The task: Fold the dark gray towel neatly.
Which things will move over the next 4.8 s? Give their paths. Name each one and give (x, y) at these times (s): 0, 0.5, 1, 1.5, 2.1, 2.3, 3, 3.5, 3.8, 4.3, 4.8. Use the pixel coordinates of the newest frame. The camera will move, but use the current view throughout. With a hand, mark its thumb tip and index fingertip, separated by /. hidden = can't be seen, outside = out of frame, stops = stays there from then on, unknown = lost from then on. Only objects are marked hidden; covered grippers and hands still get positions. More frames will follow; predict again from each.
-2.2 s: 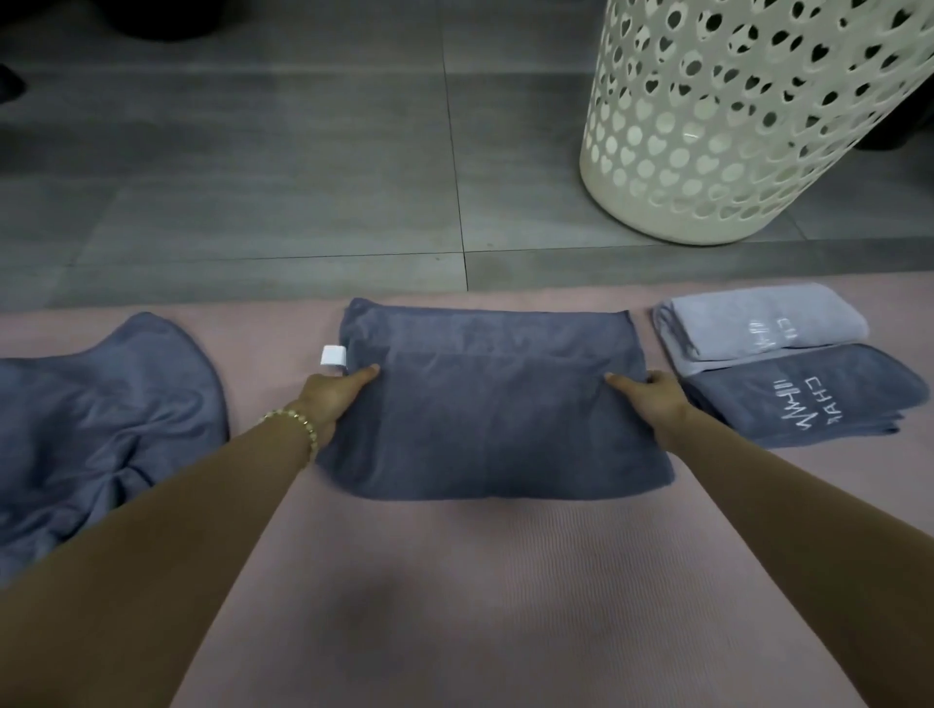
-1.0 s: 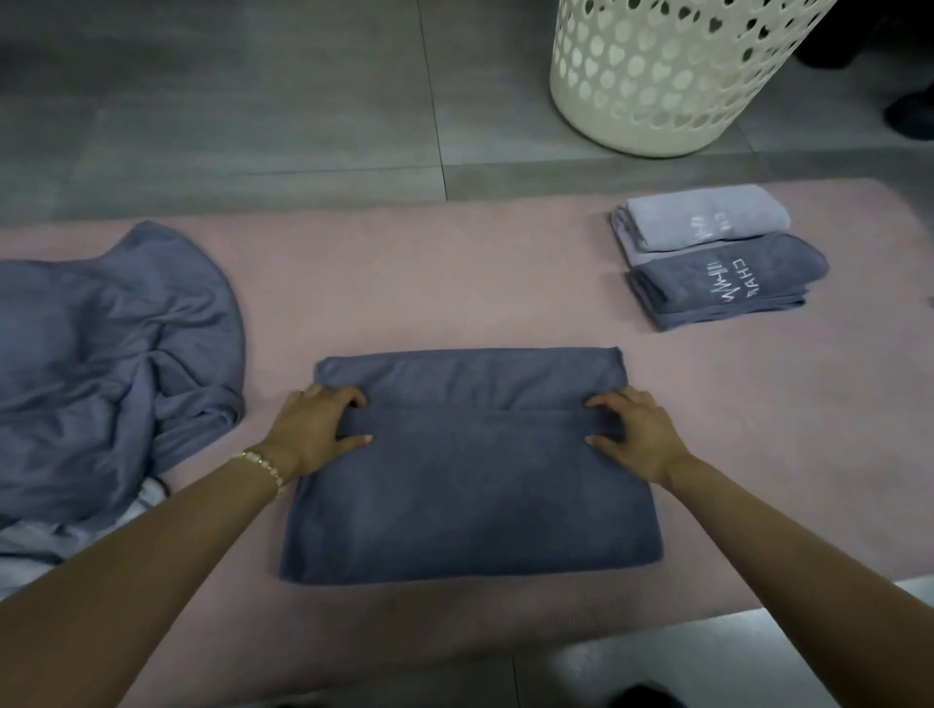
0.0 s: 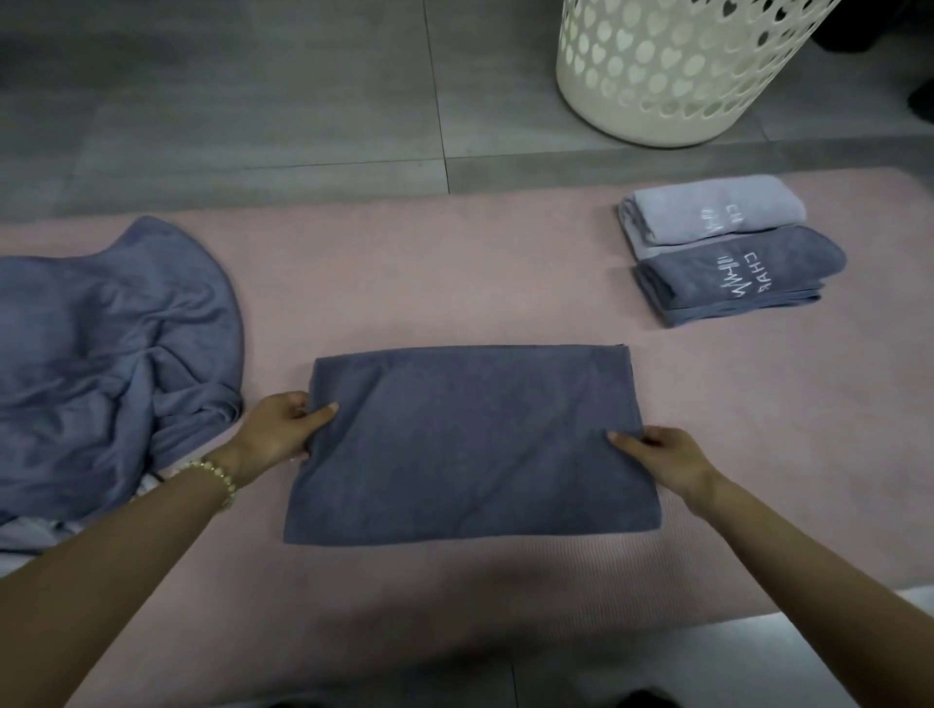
dark gray towel: (473, 442) (470, 442) (487, 439) (531, 446) (568, 436) (567, 443) (547, 451) (488, 397) (495, 402) (490, 395) (475, 439)
left hand: (337, 403)/(325, 422) (306, 403)/(300, 433) (390, 419)/(386, 402) (501, 420)/(484, 371) (588, 439)/(577, 387) (591, 404)/(573, 363) (612, 403)/(596, 399) (461, 277)/(478, 300) (386, 311)/(378, 286) (441, 501)/(460, 429) (438, 425)/(439, 425)
right hand: (605, 430)/(611, 442) (634, 434)/(641, 448) (500, 425)/(493, 425) (555, 398)/(559, 410) (629, 385)/(628, 387) (627, 394)/(633, 397) (616, 413)/(593, 407) (591, 369)/(560, 376) (588, 342)/(598, 339) (497, 481)/(497, 410) (509, 459)/(524, 464)

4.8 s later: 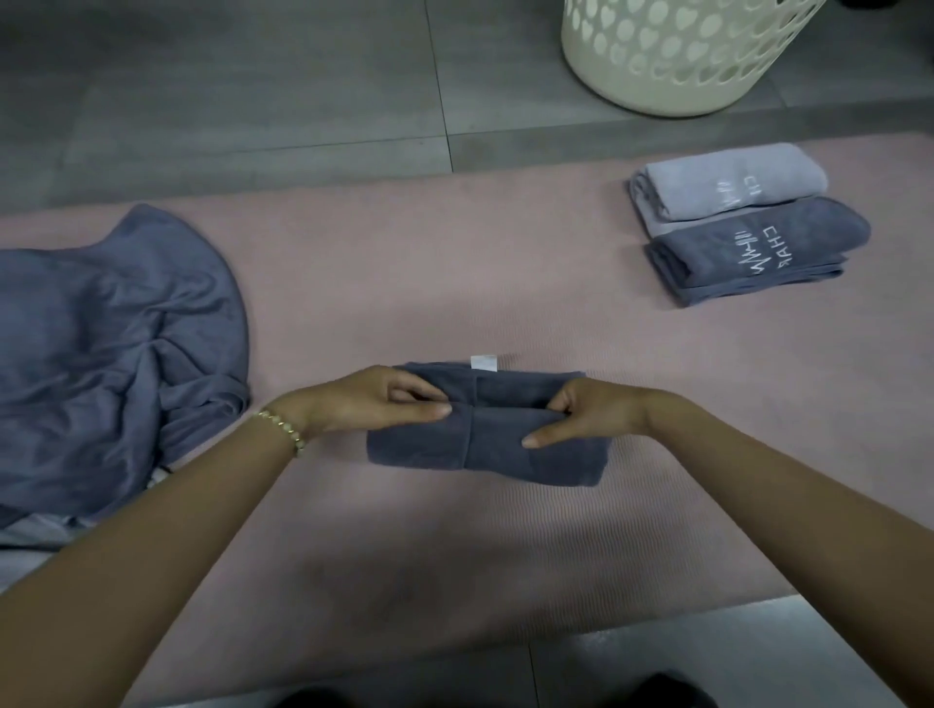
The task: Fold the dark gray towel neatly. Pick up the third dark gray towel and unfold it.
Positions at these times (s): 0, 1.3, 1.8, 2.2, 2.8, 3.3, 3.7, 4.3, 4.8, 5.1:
dark gray towel: (487, 426) (473, 413) (480, 353) (629, 356) (741, 329) (750, 327) (711, 298) stops
dark gray towel with white logo: (95, 365) (95, 365) (95, 365) (95, 365) (95, 365) (95, 365) (95, 365) outside outside outside
left hand: (450, 413)/(450, 412) (396, 353)/(395, 411) (481, 288)/(471, 308) (659, 289)/(630, 287) (634, 335)/(624, 294) (613, 331)/(591, 294) (345, 361)/(328, 325) (146, 437)/(131, 418) (77, 365)/(72, 379) outside
right hand: (523, 446)/(538, 451) (435, 392)/(469, 360) (495, 303)/(497, 319) (696, 318)/(678, 310) (819, 302)/(794, 319) (851, 287)/(911, 308) (452, 294)/(481, 245) (195, 402)/(221, 402) (214, 311)/(208, 328) outside/(215, 6)

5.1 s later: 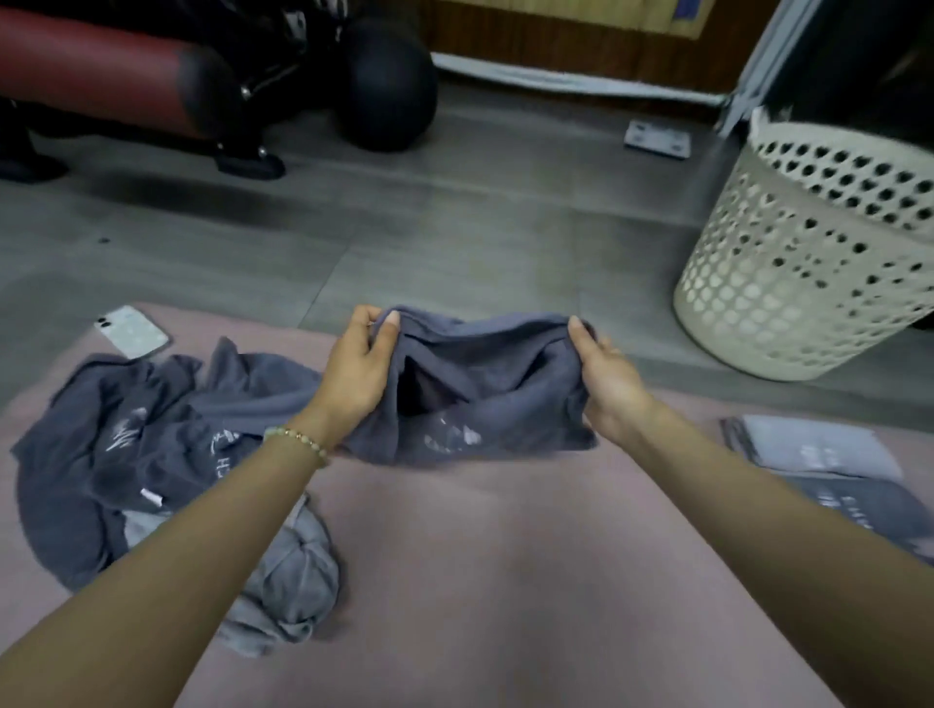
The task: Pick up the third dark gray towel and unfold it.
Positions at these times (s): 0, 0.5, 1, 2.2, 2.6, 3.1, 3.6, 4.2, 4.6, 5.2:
dark gray towel with white logo: (460, 387) hidden hidden (598, 535) (569, 548) (592, 542) (637, 539) (629, 554) (604, 548) (578, 548)
left hand: (396, 316)/(396, 331) outside unknown
right hand: (569, 320)/(558, 325) outside unknown

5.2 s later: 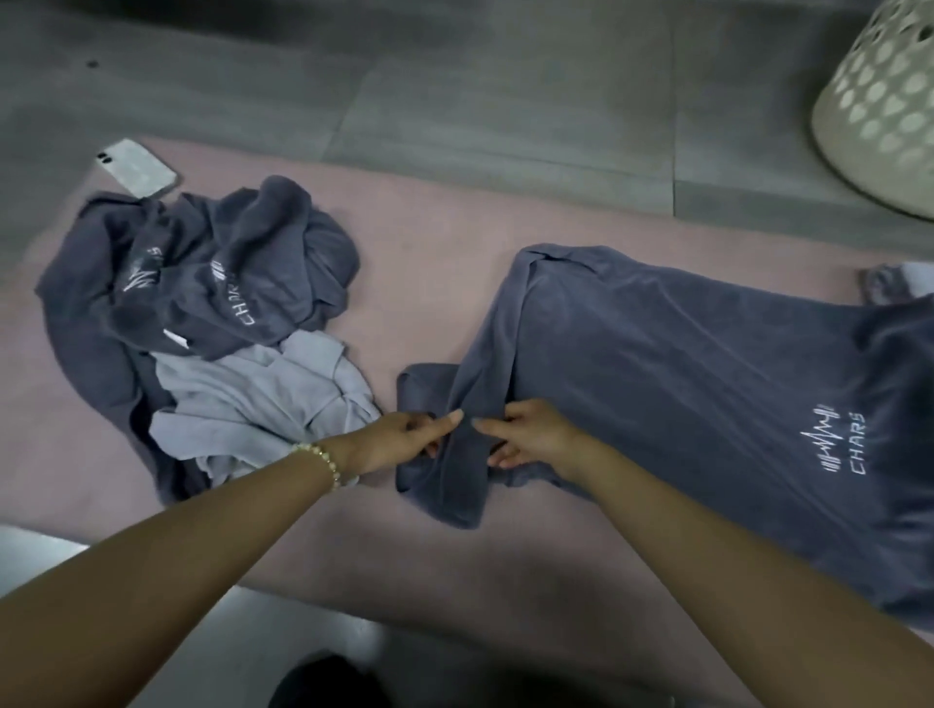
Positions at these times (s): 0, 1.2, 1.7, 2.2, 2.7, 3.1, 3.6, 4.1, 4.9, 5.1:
dark gray towel with white logo: (664, 409) (528, 349) (511, 363) (526, 365) (644, 416) (723, 418) (721, 405) (729, 411) (705, 432) (704, 431)
left hand: (470, 411)/(453, 443) (231, 297)/(262, 302) (241, 305)/(215, 307) (309, 304)/(331, 313) (524, 264)/(535, 269) outside outside/(886, 496) outside/(911, 521) (777, 343)/(747, 283) (811, 349)/(766, 338)
right hand: (471, 420)/(475, 424) (427, 441)/(441, 433) (398, 409)/(392, 410) (337, 309)/(326, 325) (593, 340)/(574, 339) outside/(904, 465) outside outside (835, 397)/(861, 383) (826, 395)/(831, 403)

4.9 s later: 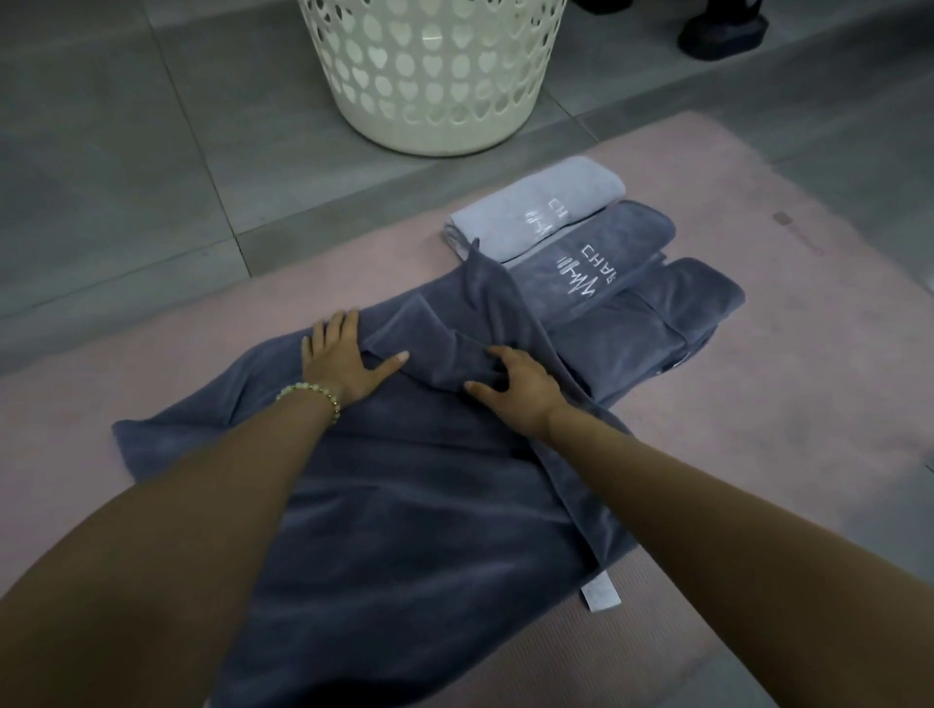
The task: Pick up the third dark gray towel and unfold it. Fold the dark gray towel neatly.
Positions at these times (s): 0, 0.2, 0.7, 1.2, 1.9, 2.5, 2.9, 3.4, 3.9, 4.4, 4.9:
dark gray towel with white logo: (401, 482) (392, 489) (396, 581) (395, 578) (364, 571) (383, 562) (408, 521) (409, 526) (142, 691) hidden outside
left hand: (404, 352)/(350, 307) (421, 348)/(393, 353) (357, 547)/(344, 567) (371, 399)/(368, 430) (353, 353)/(393, 371) (429, 345)/(402, 396) (389, 288)/(382, 323) (424, 287)/(406, 317) unknown
right hand: (465, 381)/(486, 344) (453, 388)/(471, 384) (421, 580)/(439, 548) (332, 569)/(342, 580) (390, 380)/(384, 383) (504, 363)/(510, 365) (635, 490)/(631, 476) (606, 492)/(616, 494) unknown

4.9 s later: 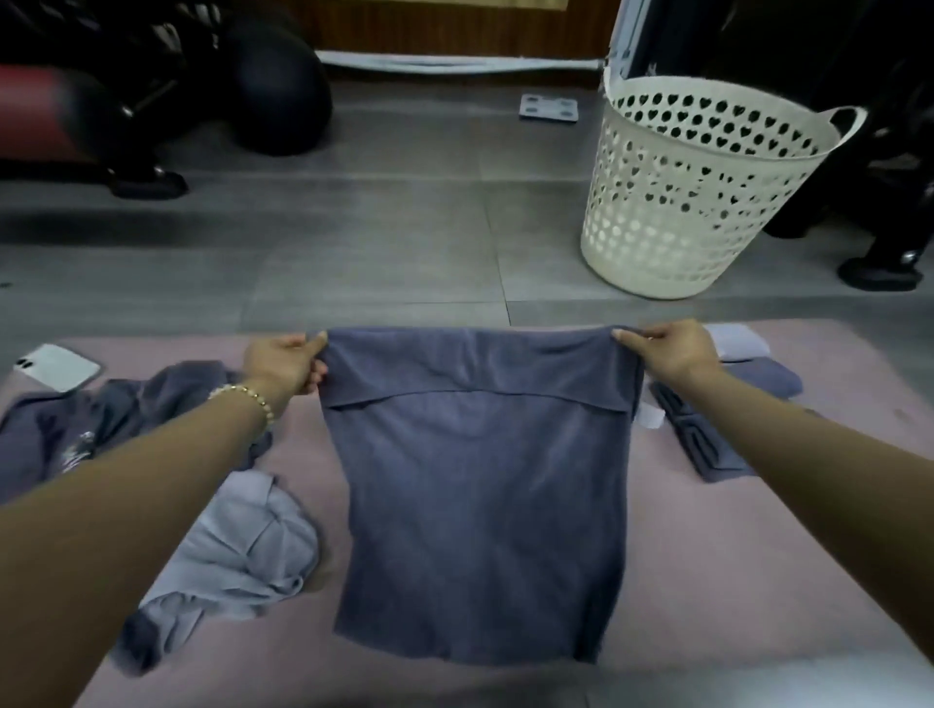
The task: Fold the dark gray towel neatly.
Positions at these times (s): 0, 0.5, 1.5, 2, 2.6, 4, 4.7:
dark gray towel with white logo: (482, 489) (465, 480) (466, 485) (467, 486) (471, 490) (470, 421) (463, 491)
left hand: (324, 330)/(322, 353) (367, 376)/(332, 366) (377, 538)/(369, 549) (371, 538)/(359, 549) (343, 559)/(332, 594) (402, 400)/(396, 410) (352, 438)/(360, 429)
right hand: (614, 328)/(626, 357) (553, 383)/(560, 373) (579, 586)/(595, 591) (578, 607)/(588, 609) (596, 561)/(608, 575) (543, 404)/(556, 409) (589, 453)/(591, 461)

